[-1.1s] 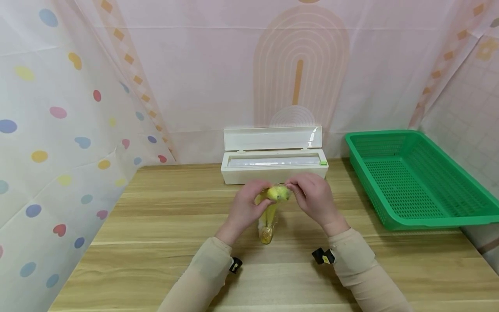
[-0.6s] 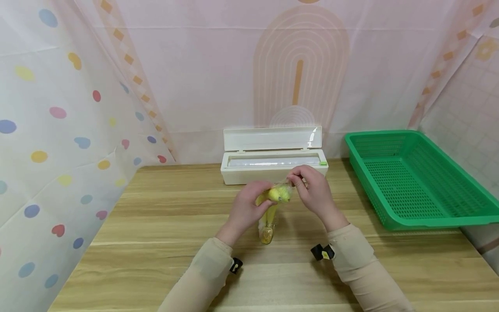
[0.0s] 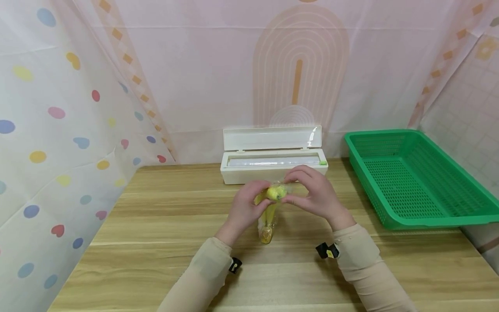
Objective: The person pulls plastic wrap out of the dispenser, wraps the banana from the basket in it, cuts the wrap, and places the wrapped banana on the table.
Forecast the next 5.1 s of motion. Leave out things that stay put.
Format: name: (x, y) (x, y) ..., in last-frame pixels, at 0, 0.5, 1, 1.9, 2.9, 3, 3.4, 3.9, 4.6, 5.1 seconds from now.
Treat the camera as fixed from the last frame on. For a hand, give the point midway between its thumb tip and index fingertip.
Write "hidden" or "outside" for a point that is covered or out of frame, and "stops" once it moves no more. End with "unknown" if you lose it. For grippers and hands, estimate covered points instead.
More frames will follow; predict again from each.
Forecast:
plastic-wrapped banana: (270, 211) (269, 211) (270, 211) (268, 212) (267, 213) (267, 213) (265, 209) (268, 209) (271, 211) (269, 194)
left hand: (262, 193) (262, 194) (264, 195) (262, 195) (258, 195) (257, 195) (252, 194) (254, 192) (255, 194) (244, 186)
right hand: (271, 191) (274, 188) (267, 190) (266, 185) (266, 182) (265, 182) (266, 181) (266, 190) (263, 188) (270, 187)

